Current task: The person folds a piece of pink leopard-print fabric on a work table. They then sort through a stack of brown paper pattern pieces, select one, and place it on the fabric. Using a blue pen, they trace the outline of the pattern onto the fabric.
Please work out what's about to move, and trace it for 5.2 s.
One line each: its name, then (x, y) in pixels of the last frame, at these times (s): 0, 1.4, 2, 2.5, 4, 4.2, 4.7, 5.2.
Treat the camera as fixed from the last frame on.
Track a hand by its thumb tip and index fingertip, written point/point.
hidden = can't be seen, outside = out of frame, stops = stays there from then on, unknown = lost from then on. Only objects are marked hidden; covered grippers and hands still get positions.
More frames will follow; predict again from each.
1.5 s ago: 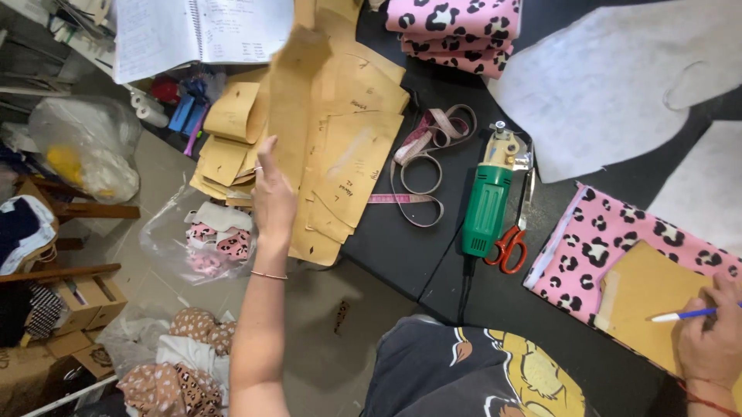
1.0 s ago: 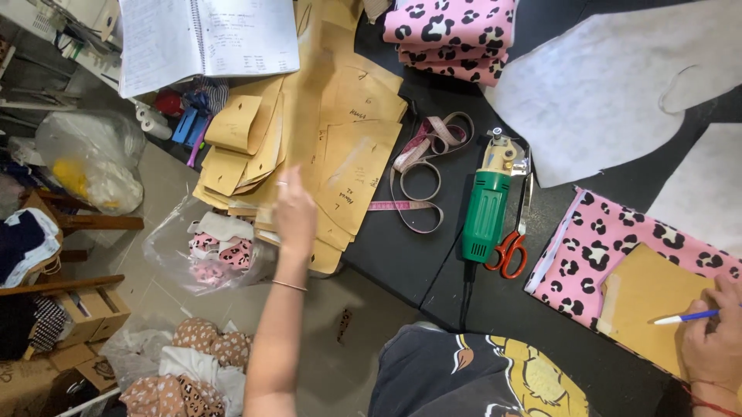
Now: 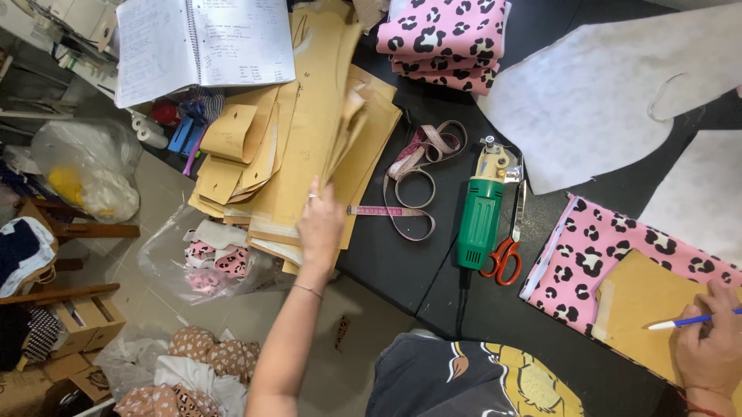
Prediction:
blue and white pen: (689, 321) (696, 319) (700, 321) (711, 322) (315, 177) (327, 169) (338, 165) (380, 162)
stack of brown paper patterns: (313, 151) (282, 136) (291, 143) (290, 144) (282, 137) (284, 136) (288, 132) (301, 142)
small curled brown pattern piece: (231, 132) (231, 132) (231, 132) (231, 132) (163, 128) (192, 149) (233, 156) (260, 158)
left hand: (331, 207)/(330, 183) (282, 184)/(270, 193) (301, 185)/(301, 192) (314, 189)/(318, 188) (237, 185)/(242, 160) (265, 217)/(276, 192) (237, 170)/(232, 160) (234, 168)/(224, 151)
right hand: (697, 309)/(700, 299) (702, 306)/(702, 297) (715, 306)/(709, 296) (709, 307)/(711, 299) (306, 169)/(304, 168) (312, 172)/(315, 165) (324, 178)/(332, 172) (365, 174)/(371, 169)

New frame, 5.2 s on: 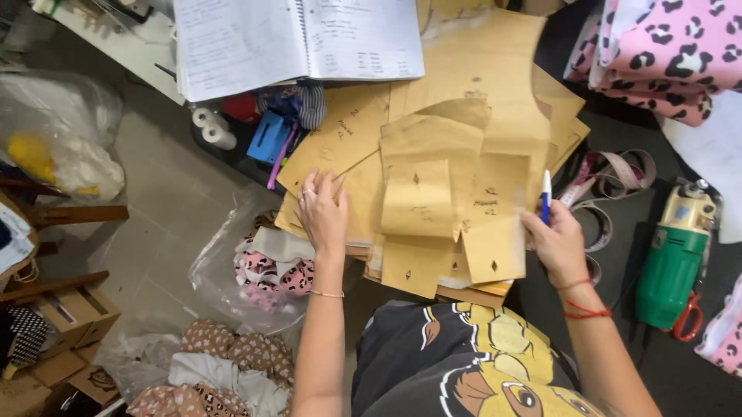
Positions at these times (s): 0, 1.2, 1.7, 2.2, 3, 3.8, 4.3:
blue and white pen: (546, 202) (553, 208) (558, 217) (553, 217) (554, 223) (562, 229) (541, 230)
small curled brown pattern piece: (417, 199) (436, 200) (498, 248) (493, 241) (502, 245) (506, 252) (507, 250)
left hand: (345, 194)/(334, 173) (365, 199)/(333, 168) (435, 223)/(437, 183) (358, 204)/(343, 192) (381, 216)/(371, 199) (388, 198)/(390, 201) (404, 205)/(402, 204)
right hand: (524, 213)/(528, 207) (532, 218)/(535, 213) (544, 220)/(540, 214) (529, 226)/(540, 219) (538, 232)/(544, 222) (541, 236)/(548, 230) (530, 236)/(533, 222)

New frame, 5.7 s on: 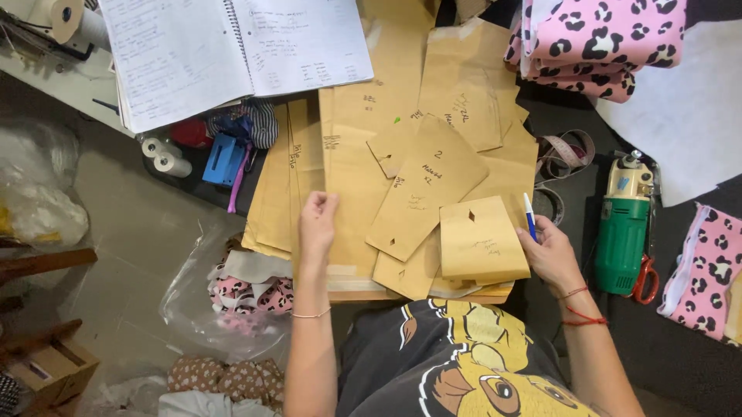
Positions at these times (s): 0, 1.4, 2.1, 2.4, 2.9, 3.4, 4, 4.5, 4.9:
blue and white pen: (530, 218) (450, 213) (473, 186) (448, 188) (454, 189) (399, 192) (497, 177) (477, 183) (476, 183)
stack of brown paper patterns: (400, 168) (385, 174) (388, 165) (401, 166) (393, 168) (389, 165) (394, 165) (395, 166) (386, 170)
small curled brown pattern piece: (482, 240) (408, 244) hidden hidden hidden hidden hidden hidden hidden
left hand: (332, 198)/(332, 202) (372, 221)/(329, 183) (422, 233)/(424, 199) (441, 240)/(414, 184) (379, 232)/(400, 192) (392, 217)/(393, 193) (388, 216)/(403, 171) (397, 212)/(397, 180) (397, 207)/(382, 185)
right hand: (515, 229)/(516, 219) (437, 228)/(445, 196) (460, 195)/(463, 177) (443, 201)/(428, 183) (435, 201)/(438, 188) (398, 202)/(394, 201) (474, 194)/(494, 169) (450, 199)/(457, 184) (458, 199)/(464, 180)

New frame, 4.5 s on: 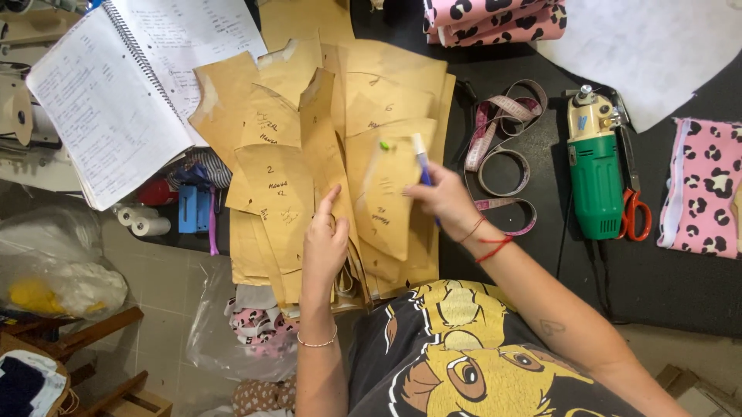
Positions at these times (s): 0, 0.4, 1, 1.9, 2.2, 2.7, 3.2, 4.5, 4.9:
blue and white pen: (423, 166) (427, 164) (375, 197) (377, 203) (424, 169) (444, 157) (452, 142) (481, 137) (476, 139)
stack of brown paper patterns: (334, 174) (329, 178) (328, 178) (307, 179) (345, 167) (365, 163) (360, 172) (364, 173) (354, 176)
small curled brown pattern piece: hidden hidden hidden hidden hidden (382, 241) (449, 207) (456, 212) (451, 218)
left hand: (343, 219)/(338, 187) (343, 214)/(328, 195) (370, 224)/(331, 186) (356, 227)/(344, 187) (402, 228)/(400, 193) (303, 225)/(285, 219) (383, 230)/(353, 197) (297, 256)/(271, 250) (296, 248)/(287, 249)
right hand: (400, 189)/(405, 172) (413, 185)/(414, 164) (372, 218)/(358, 186) (365, 214)/(379, 212) (389, 183)/(414, 168) (429, 169)/(442, 140) (427, 156)/(447, 147) (466, 152)/(474, 144) (460, 159)/(472, 153)

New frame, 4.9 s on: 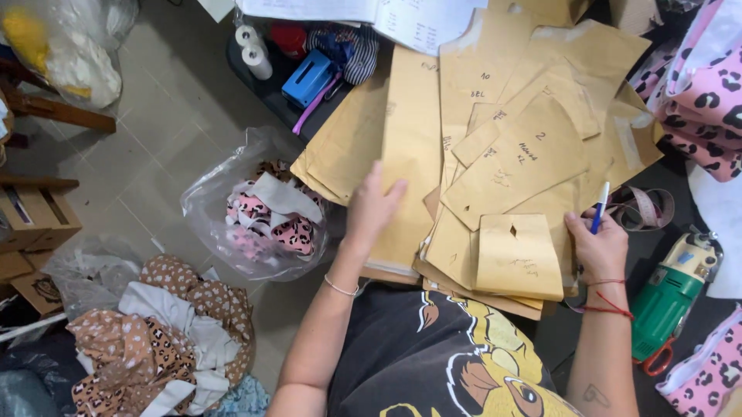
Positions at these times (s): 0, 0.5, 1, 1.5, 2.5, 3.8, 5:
blue and white pen: (599, 210) (610, 221) (604, 221) (622, 221) (596, 228) (544, 213) (564, 230)
stack of brown paper patterns: (493, 162) (522, 162) (514, 160) (499, 157) (481, 159) (518, 147) (484, 136)
small curled brown pattern piece: (518, 256) (548, 265) (528, 263) hidden hidden hidden hidden
large brown bodice pattern piece: (412, 156) (472, 123) (515, 121) (507, 164) (493, 154) (498, 118) hidden
left hand: (403, 184)/(389, 179) (472, 212)/(491, 158) (386, 240)/(458, 192) (436, 195)/(432, 153) (377, 201)/(373, 198) (389, 203)/(377, 204) (383, 196)/(361, 184)
right hand: (570, 215)/(582, 218) (583, 227)/(591, 224) (582, 227)/(589, 222) (604, 218)/(597, 213) (572, 237)/(574, 226) (535, 216)/(542, 233) (559, 241)/(564, 224)

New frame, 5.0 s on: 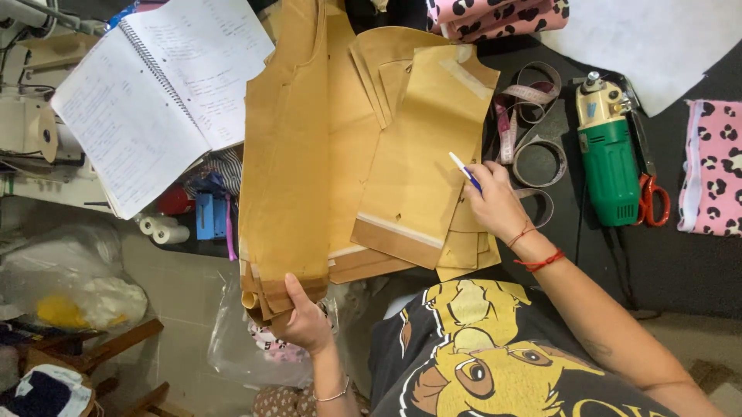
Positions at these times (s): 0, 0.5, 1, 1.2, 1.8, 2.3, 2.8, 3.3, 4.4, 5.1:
blue and white pen: (467, 174) (413, 178) (341, 202) (414, 162) (312, 193) (465, 157) (372, 181) (420, 157) (418, 170) (397, 156)
stack of brown paper patterns: (325, 174) (319, 165) (309, 170) (338, 167) (285, 164) (331, 175) (328, 180) (332, 180) (324, 176) (329, 173)
left hand: (288, 279)/(266, 283) (300, 283)/(271, 286) (331, 271)/(322, 272) (334, 268)/(329, 272) (300, 289)/(287, 288) (304, 277)/(281, 284) (294, 277)/(278, 282) (284, 278)/(270, 281) (280, 284)/(269, 285) (293, 280)/(287, 277)
right hand: (469, 185)/(465, 168) (398, 200)/(402, 189) (351, 218)/(327, 199) (403, 190)/(399, 167) (310, 220)/(298, 203) (455, 180)/(447, 155) (352, 208)/(371, 195) (407, 179)/(414, 161) (395, 177)/(413, 158) (375, 172)/(381, 155)

